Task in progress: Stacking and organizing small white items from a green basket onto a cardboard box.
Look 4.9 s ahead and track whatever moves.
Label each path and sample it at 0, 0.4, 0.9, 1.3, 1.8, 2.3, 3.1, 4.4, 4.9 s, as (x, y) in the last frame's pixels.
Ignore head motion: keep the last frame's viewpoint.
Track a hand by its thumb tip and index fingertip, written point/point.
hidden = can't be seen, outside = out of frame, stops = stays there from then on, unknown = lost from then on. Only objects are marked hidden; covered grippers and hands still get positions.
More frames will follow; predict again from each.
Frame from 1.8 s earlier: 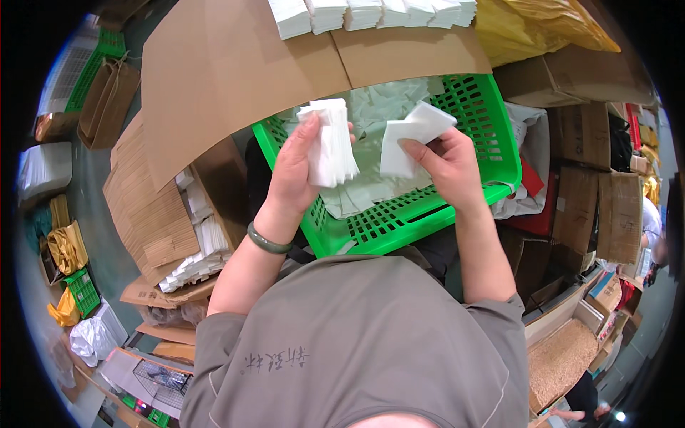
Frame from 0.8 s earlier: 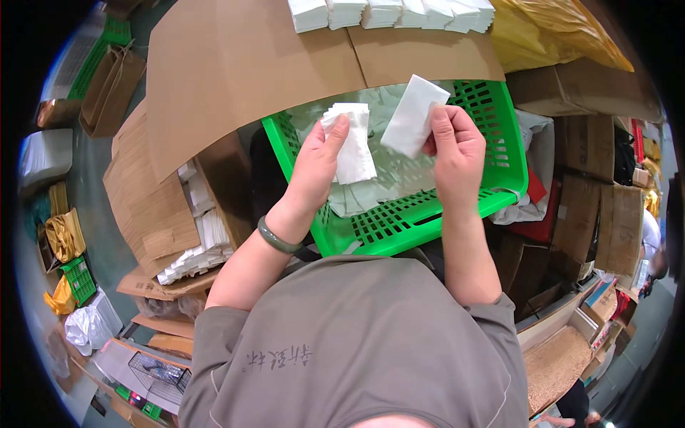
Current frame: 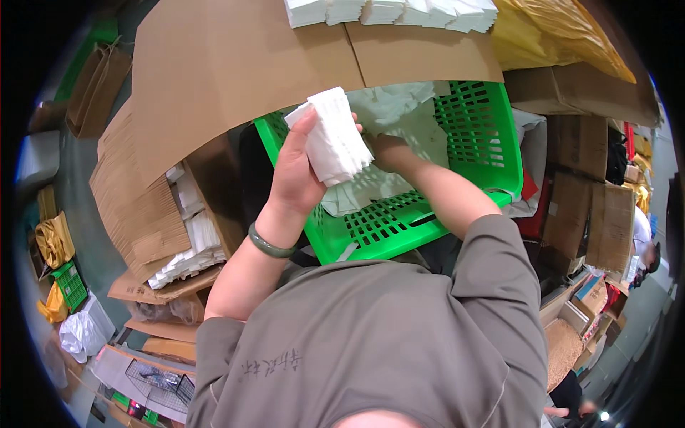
stack of white pouches: (335, 137) (336, 134) (356, 154) (352, 140) (324, 136) (324, 135) (327, 134) (352, 140) (357, 160)
left hand: (309, 110)/(340, 101) (317, 108)/(342, 101) (333, 109)/(367, 118) (343, 115)/(356, 110) (277, 113)/(325, 94) (279, 110)/(326, 93) (289, 108)/(333, 94) (354, 122)/(351, 113) (353, 126)/(355, 112)
right hand: (375, 154)/(372, 141) (393, 124)/(376, 118) (360, 136)/(356, 115) (374, 110)/(378, 90) (344, 169)/(347, 162) (325, 180)/(328, 170) (340, 194)/(328, 178) (417, 203)/(406, 158) (373, 164)/(373, 136)

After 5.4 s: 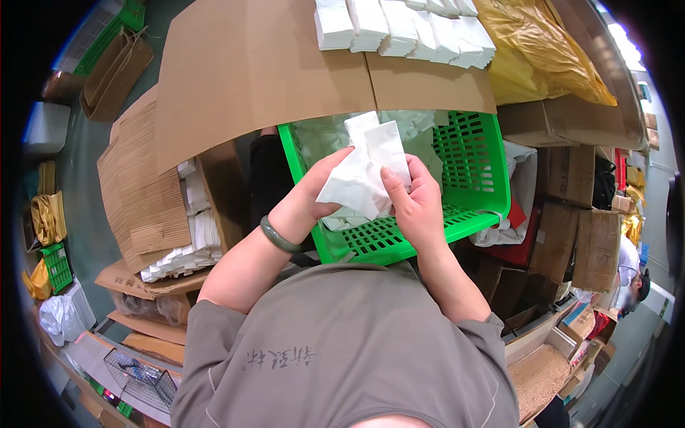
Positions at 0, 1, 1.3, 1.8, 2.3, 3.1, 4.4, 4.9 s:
stack of white pouches: (366, 169) (382, 228) (384, 229) (371, 218) (350, 180) (368, 199) (372, 210) (363, 185)
left hand: (353, 145)/(379, 147) (385, 215)/(397, 199) (385, 215)/(398, 199) (371, 193)/(384, 198) (331, 154)/(362, 153) (374, 181)/(394, 190) (371, 183)/(385, 188) (356, 170)/(362, 162)
right hand: (385, 171)/(383, 163) (407, 206)/(416, 201) (398, 206)/(407, 202) (458, 190)/(462, 163) (393, 235)/(390, 222) (358, 255)/(349, 249) (403, 252)/(399, 247) (401, 221)/(393, 211)

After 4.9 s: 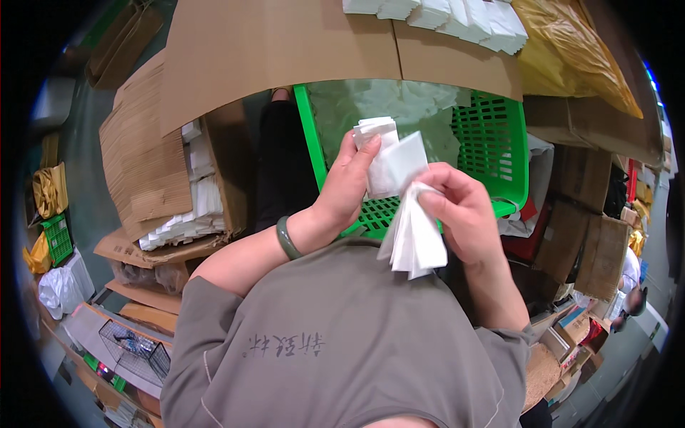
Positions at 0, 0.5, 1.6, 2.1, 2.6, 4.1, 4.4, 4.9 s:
stack of white pouches: (380, 157) (383, 154) (391, 161) (385, 138) (392, 182) (338, 39) (338, 44) (332, 63)
left hand: (374, 140)/(381, 133) (388, 149)/(382, 132) (390, 138)/(399, 130) (394, 145)/(392, 130) (410, 200)/(399, 161) (324, 61)/(331, 7) (320, 62)/(336, 15) (322, 75)/(338, 45)
right hand: (420, 199)/(413, 188) (399, 186)/(393, 178) (418, 143)/(426, 120) (397, 161)/(441, 117) (396, 152)/(403, 175) (381, 26)/(364, 13) (381, 25)/(365, 12) (352, 73)/(351, 43)

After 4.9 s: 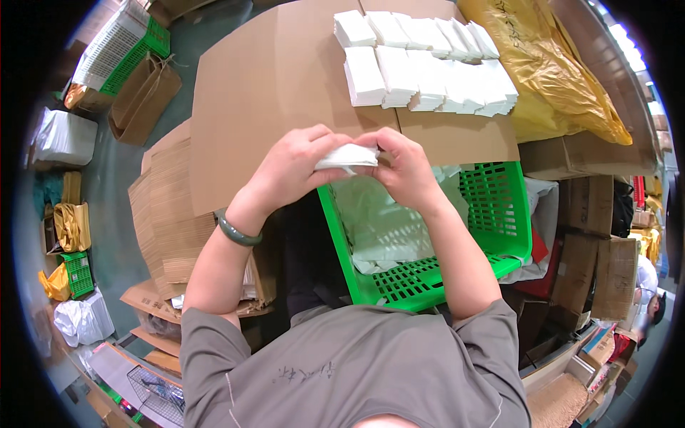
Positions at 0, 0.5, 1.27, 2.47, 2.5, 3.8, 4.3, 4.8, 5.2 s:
stack of white pouches: (347, 158) (298, 135) (324, 76) (339, 80) stops
stack of white pouches: hidden hidden hidden hidden hidden (423, 240) (421, 274) (396, 267) (408, 262)
left hand: (339, 173)/(351, 144) (292, 130)/(302, 122) (330, 75)/(335, 51) (376, 208)/(374, 199) (375, 207)/(373, 198) (420, 256)/(429, 225) (417, 273)/(416, 234) (394, 239)/(416, 227) (406, 246)/(426, 237)
right hand: (365, 166)/(362, 138) (403, 187)/(401, 173) (405, 206)/(403, 198) (419, 236)/(421, 226) (416, 241)/(417, 230) (437, 269)/(434, 261) (434, 278)/(420, 268) (408, 284)/(402, 276) (422, 269)/(415, 264)

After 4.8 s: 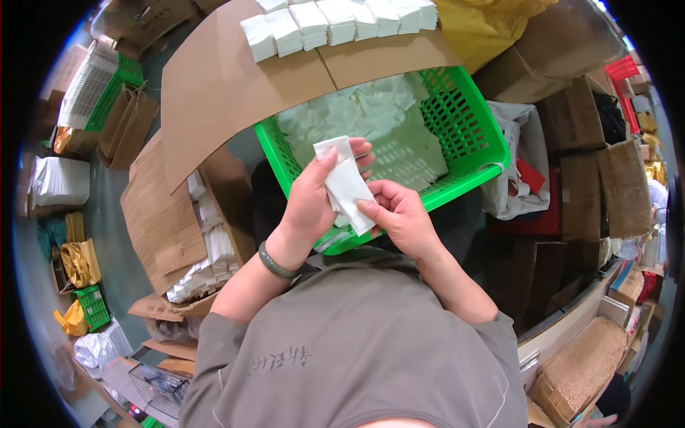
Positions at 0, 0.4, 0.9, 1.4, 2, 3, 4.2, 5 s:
stack of white pouches: (345, 184) (357, 177) (340, 199) (313, 147) (313, 143) (315, 146) (317, 146) (332, 152)
left hand: (330, 149)/(356, 139) (347, 156)/(373, 148) (343, 189)/(353, 180) (320, 132)/(337, 131) (317, 137)/(336, 131) (322, 134)/(341, 130) (330, 137)/(336, 127) (317, 125)/(345, 126)
right hand: (364, 201)/(358, 197) (374, 180)/(368, 180) (345, 185)/(346, 181) (428, 149)/(431, 145) (417, 162)/(432, 145) (401, 183)/(403, 161) (386, 154)/(377, 140) (340, 145)/(339, 143)

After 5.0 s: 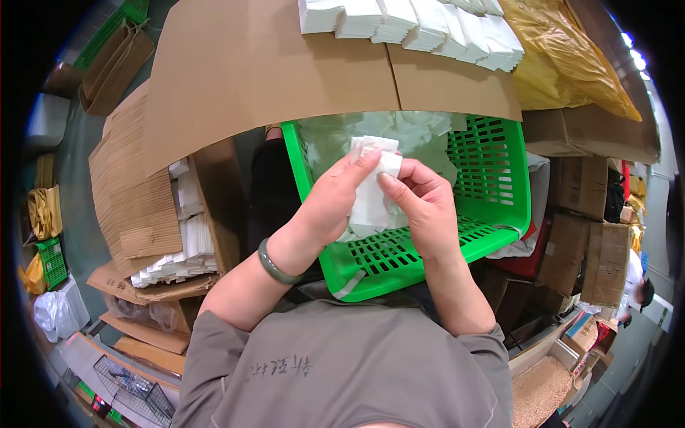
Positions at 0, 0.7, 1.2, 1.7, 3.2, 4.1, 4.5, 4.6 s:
stack of white pouches: (374, 182) (358, 167) (365, 172) (360, 169) (371, 172) (384, 199) stops
left hand: (366, 145)/(392, 151) (375, 159)/(386, 150) (379, 166)/(392, 155) (377, 162)/(390, 150) (353, 134)/(395, 148) (411, 208)/(417, 187) (409, 212)/(413, 190) (409, 212)/(411, 189)
right hand: (387, 179)/(384, 173) (441, 179)/(446, 172) (434, 205)/(436, 183) (450, 193)/(443, 173) (413, 189)/(412, 191) (406, 184)/(414, 177) (408, 179)/(415, 170) (407, 181)/(415, 170)

